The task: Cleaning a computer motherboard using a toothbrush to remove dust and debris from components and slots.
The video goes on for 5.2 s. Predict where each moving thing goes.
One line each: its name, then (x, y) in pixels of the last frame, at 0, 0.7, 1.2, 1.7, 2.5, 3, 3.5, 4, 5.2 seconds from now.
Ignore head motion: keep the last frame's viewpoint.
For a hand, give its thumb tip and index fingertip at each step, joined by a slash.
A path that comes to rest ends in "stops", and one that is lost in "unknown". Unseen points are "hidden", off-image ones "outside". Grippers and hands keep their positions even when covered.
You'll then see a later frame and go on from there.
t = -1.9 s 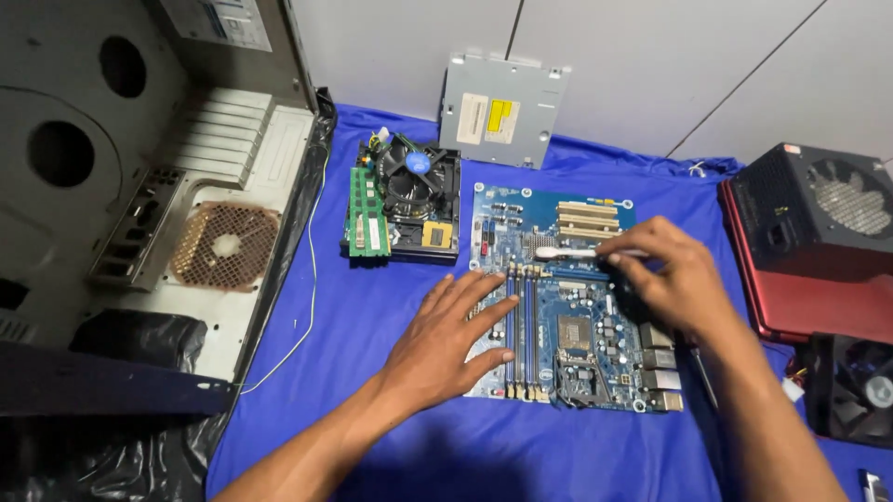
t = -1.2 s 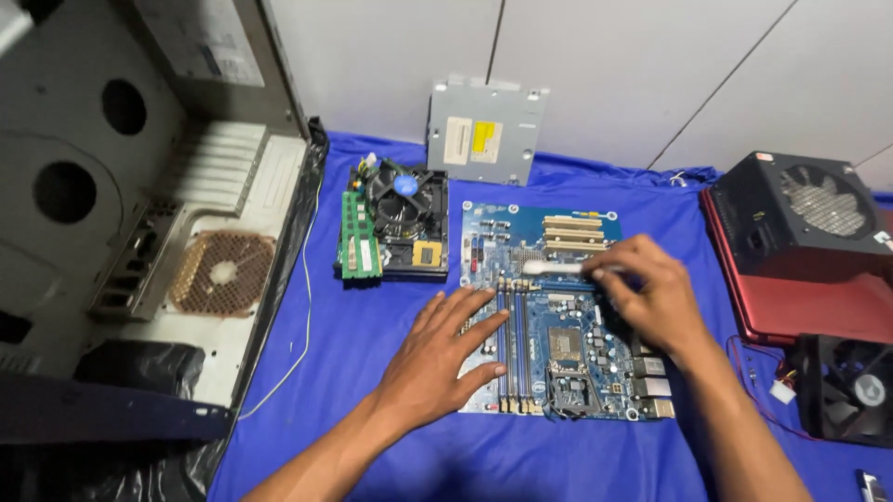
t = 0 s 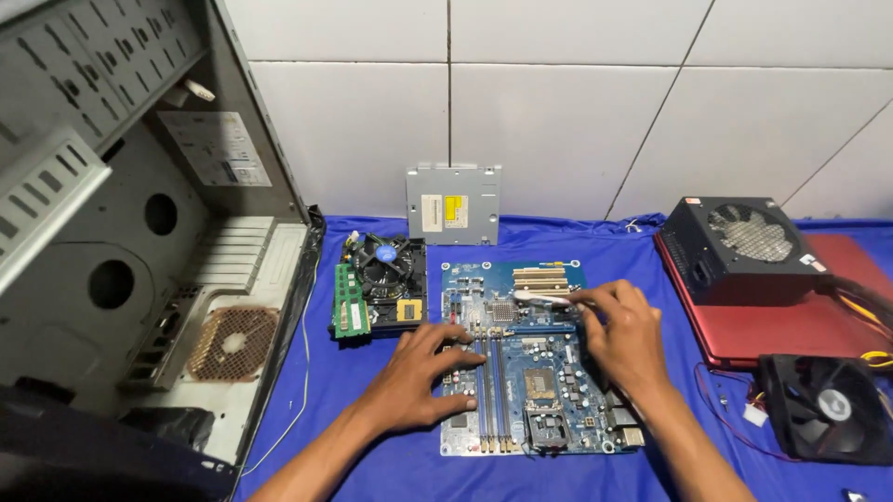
white and pink toothbrush: (561, 298) (543, 312) (538, 312) (546, 306) (551, 312) (540, 317) (544, 308) (566, 299) (538, 311)
left hand: (475, 404)/(484, 363) (472, 403)/(482, 362) (468, 403)/(469, 385) stops
right hand: (584, 313)/(570, 298) (578, 325)/(556, 315) (575, 327)/(552, 314) (586, 321)/(565, 310) (589, 325)/(562, 315) (575, 332)/(554, 317) (573, 322)/(562, 310) (600, 319)/(583, 299) (579, 328)/(550, 314)

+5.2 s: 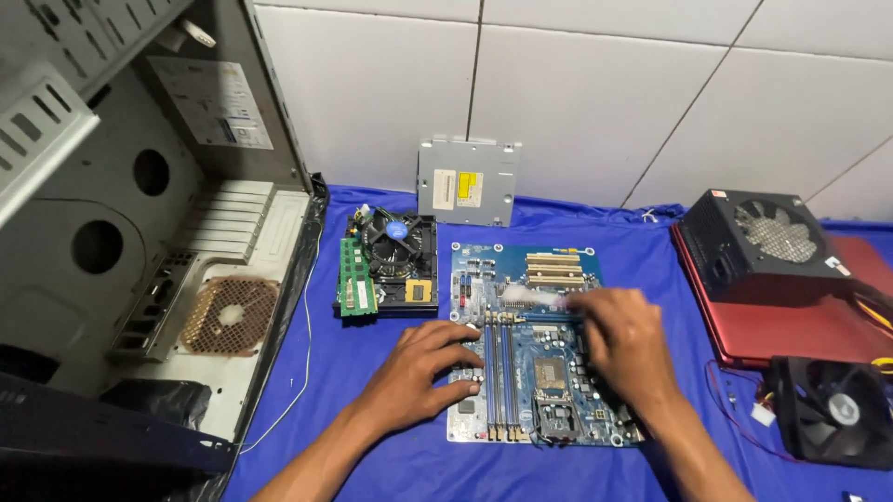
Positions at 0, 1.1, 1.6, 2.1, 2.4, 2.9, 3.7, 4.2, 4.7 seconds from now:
white and pink toothbrush: (553, 298) (562, 322) (552, 335) (537, 389) (543, 401) (550, 405) (561, 401) (557, 360) (539, 320)
right hand: (594, 319)/(566, 303) (598, 327)/(585, 325) (588, 334)/(569, 336) (565, 379)/(551, 383) (580, 391)/(565, 399) (594, 395)/(569, 406) (600, 392)/(579, 395) (591, 362)/(581, 357) (569, 335)/(555, 327)

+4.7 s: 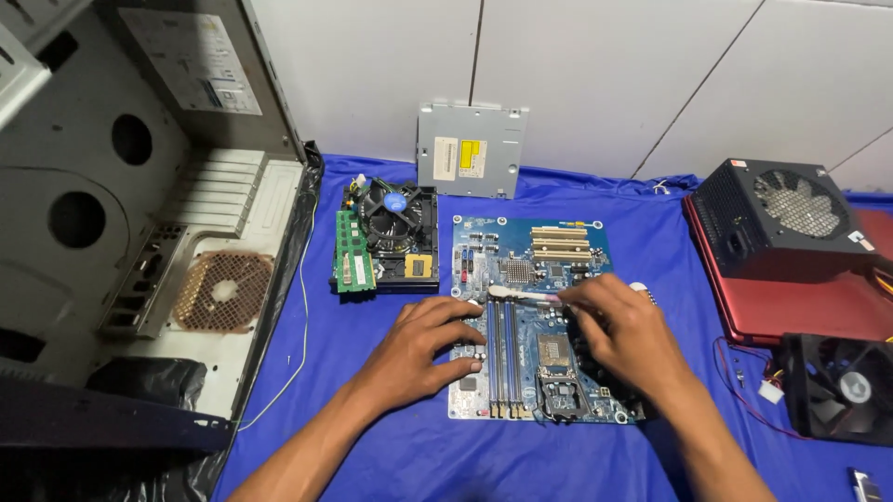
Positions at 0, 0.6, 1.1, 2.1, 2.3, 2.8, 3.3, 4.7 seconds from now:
white and pink toothbrush: (543, 297) (565, 276) (571, 290) (535, 307) (534, 298) (533, 307) (565, 290) (582, 272)
right hand: (574, 313)/(559, 304) (599, 298)/(583, 284) (605, 299)/(597, 294) (542, 344)/(550, 333) (547, 328)/(552, 325) (550, 337)/(559, 337) (596, 305)/(590, 291) (613, 283)/(608, 271)

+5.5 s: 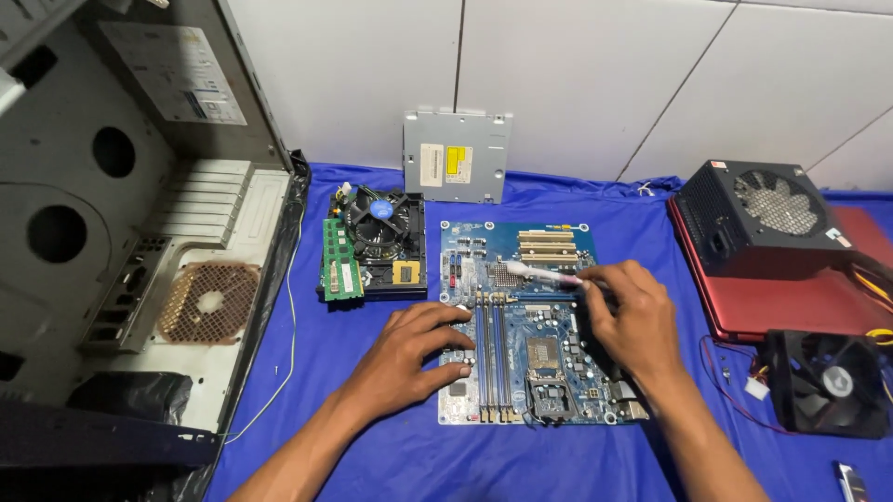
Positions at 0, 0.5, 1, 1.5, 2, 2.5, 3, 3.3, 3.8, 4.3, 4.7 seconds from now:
white and pink toothbrush: (560, 278) (588, 324) (708, 259) (585, 334) (598, 330) (569, 275) (552, 276) (551, 283) (549, 279) (551, 280) (566, 275)
right hand: (589, 288)/(584, 277) (602, 302)/(626, 307) (732, 245)/(710, 278) (603, 294)/(624, 313) (623, 290)/(646, 307) (598, 276)/(604, 268) (582, 299)/(568, 279) (583, 300)/(569, 282) (584, 298)/(567, 285) (585, 300)/(568, 282) (599, 293)/(589, 275)

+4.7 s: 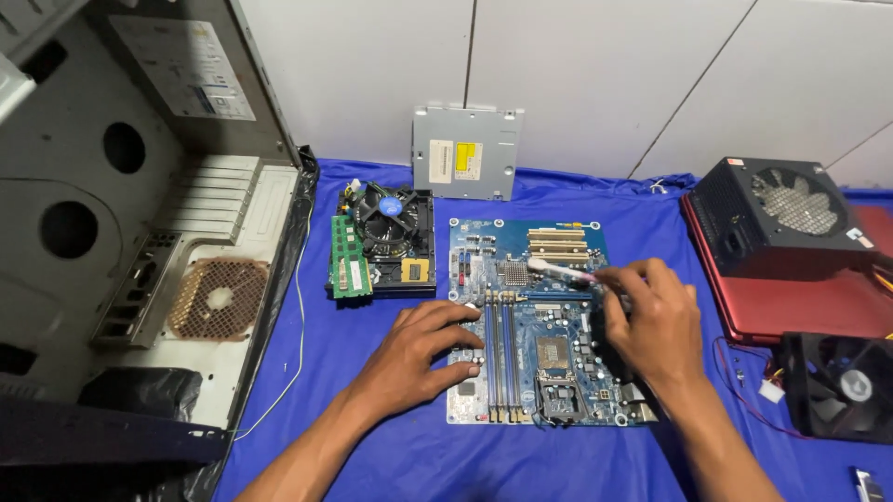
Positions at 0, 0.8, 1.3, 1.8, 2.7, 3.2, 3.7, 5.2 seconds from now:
white and pink toothbrush: (578, 275) (575, 277) (571, 280) (571, 281) (586, 269) (570, 279) (560, 271) (527, 306)
right hand: (611, 293)/(601, 275) (609, 292)/(600, 278) (602, 290)/(598, 285) (601, 294)/(598, 285) (612, 295)/(607, 278) (578, 309)/(587, 298) (563, 296)/(579, 288) (539, 330)/(544, 331)

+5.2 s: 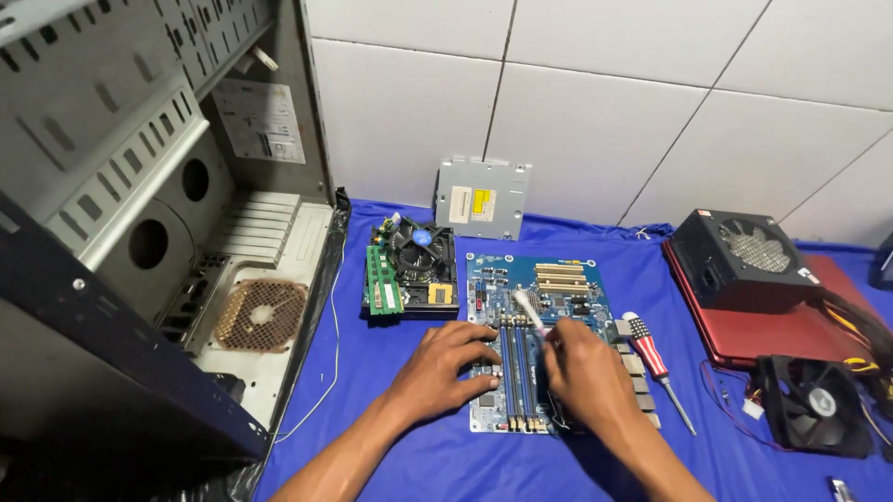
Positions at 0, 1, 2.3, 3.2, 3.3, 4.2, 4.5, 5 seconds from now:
white and pink toothbrush: (539, 325) (553, 301) (507, 291) (536, 288) (542, 298) (573, 294) (565, 310) (566, 307)
right hand: (550, 345)/(554, 347) (561, 325)/(561, 320) (516, 306)/(517, 308) (557, 296)/(550, 291) (562, 303)/(554, 298) (602, 307)/(596, 296) (593, 320)/(586, 310) (592, 318)/(586, 308)

